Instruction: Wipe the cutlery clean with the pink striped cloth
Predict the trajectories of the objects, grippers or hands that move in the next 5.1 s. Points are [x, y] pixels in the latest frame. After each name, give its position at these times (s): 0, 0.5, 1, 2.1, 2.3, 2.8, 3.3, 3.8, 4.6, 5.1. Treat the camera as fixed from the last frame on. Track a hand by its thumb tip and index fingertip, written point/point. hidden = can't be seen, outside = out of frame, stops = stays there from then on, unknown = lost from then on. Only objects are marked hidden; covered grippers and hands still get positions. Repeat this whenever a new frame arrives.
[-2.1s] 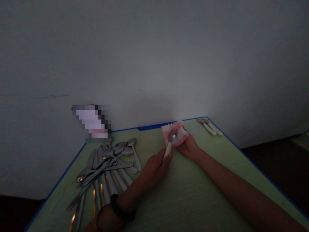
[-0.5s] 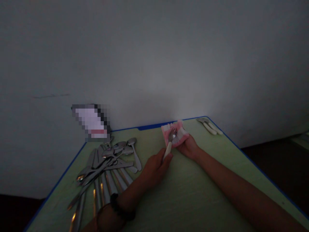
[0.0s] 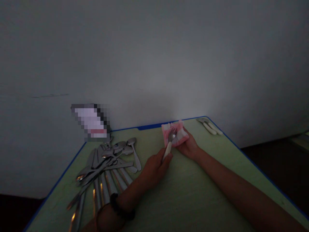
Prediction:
left hand: [171, 155]/[172, 156] [171, 156]/[171, 157] [171, 155]/[171, 158] [171, 155]/[171, 158] [171, 155]/[171, 159] [169, 152]/[171, 159] [168, 151]/[170, 159] stops
right hand: [181, 124]/[175, 127] [180, 124]/[175, 126] [180, 124]/[174, 127] [180, 125]/[174, 127] [180, 125]/[174, 127] [178, 126]/[172, 130] [173, 139]/[172, 136] [169, 142]/[170, 141] [171, 135]/[169, 138] [177, 128]/[171, 131]

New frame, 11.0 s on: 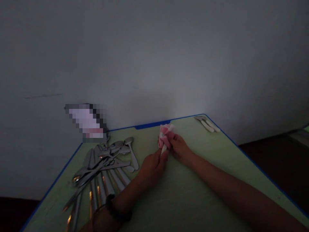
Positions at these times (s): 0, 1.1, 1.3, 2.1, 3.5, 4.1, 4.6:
pink striped cloth: [166, 135] [167, 132] [165, 134] [167, 136] [164, 152] [169, 155] [189, 153]
white-handled fork: [164, 148] [164, 140] [165, 144] [164, 136] [159, 148] [161, 151] [173, 150]
left hand: [167, 152]/[167, 161] [165, 148]/[168, 153] [167, 151]/[168, 159] [168, 153]/[165, 164] [155, 145]/[157, 144] [157, 146]/[160, 147] [160, 146]/[162, 152]
right hand: [165, 136]/[163, 138] [172, 129]/[168, 129] [168, 131]/[165, 136] [168, 134]/[166, 137] [164, 145]/[161, 142] [165, 153]/[172, 156] [184, 154]/[185, 153]

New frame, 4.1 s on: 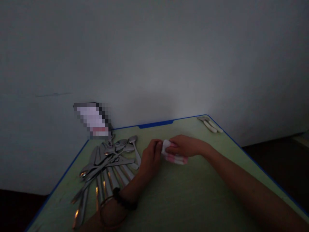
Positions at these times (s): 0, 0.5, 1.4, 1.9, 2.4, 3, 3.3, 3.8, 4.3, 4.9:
pink striped cloth: [173, 153] [192, 152] [190, 152] [180, 159] [182, 155] [189, 152] [181, 156] [191, 147] [178, 155] [182, 145]
white-handled fork: [165, 149] [176, 148] [175, 150] [172, 154] [172, 151] [174, 147] [171, 151] [174, 143] [170, 149] [166, 139]
left hand: [161, 144]/[163, 145] [164, 144]/[166, 150] [167, 146]/[165, 156] [167, 149]/[167, 157] [168, 148]/[169, 157] [162, 144]/[163, 156] [167, 148]/[170, 157] [161, 142]/[161, 155] [165, 145]/[164, 156] [160, 140]/[161, 146]
right hand: [169, 151]/[175, 154] [187, 152]/[188, 151] [186, 151]/[185, 154] [174, 157]/[181, 160] [175, 153]/[180, 156] [183, 150]/[185, 153] [174, 153]/[181, 154] [185, 147]/[186, 149] [172, 154]/[177, 154] [176, 144]/[179, 146]

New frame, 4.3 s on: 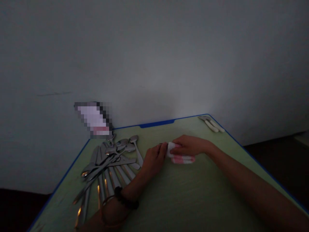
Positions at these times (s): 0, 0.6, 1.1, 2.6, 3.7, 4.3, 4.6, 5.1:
pink striped cloth: [180, 155] [184, 145] [164, 149] [152, 100] [162, 104] [165, 97] [163, 104] [161, 106]
white-handled fork: [171, 148] [167, 138] [150, 135] [147, 120] [144, 125] [143, 119] [146, 123] [145, 123]
left hand: [166, 144]/[166, 155] [161, 140]/[162, 145] [155, 138]/[155, 141] [149, 120]/[151, 135] [146, 126]/[143, 141] [142, 123]/[143, 139] [145, 126]/[145, 141] [145, 127]/[144, 140]
right hand: [173, 153]/[179, 153] [178, 143]/[181, 145] [161, 141]/[163, 148] [151, 101]/[151, 100] [154, 106]/[151, 104] [159, 101]/[157, 95] [156, 106]/[151, 104] [154, 114]/[152, 105]

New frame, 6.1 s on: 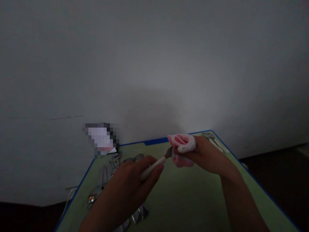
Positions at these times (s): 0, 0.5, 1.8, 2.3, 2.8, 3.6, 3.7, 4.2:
pink striped cloth: [182, 148] [174, 140] [177, 132] [171, 136] [179, 131] [177, 140] [177, 146] [164, 162]
white-handled fork: [160, 162] [155, 155] [160, 148] [164, 150] [156, 144] [146, 158] [156, 160] [158, 152]
left hand: [161, 168]/[160, 172] [157, 161]/[157, 166] [161, 156]/[163, 153] [165, 156]/[165, 159] [156, 154]/[158, 166] [155, 154]/[158, 154] [153, 153]/[156, 151] [156, 153]/[157, 150]
right hand: [178, 150]/[172, 152] [174, 141]/[176, 131] [179, 129]/[176, 126] [172, 132]/[167, 130] [183, 126]/[175, 127] [178, 142]/[173, 138] [177, 147]/[172, 144] [166, 163]/[158, 159]

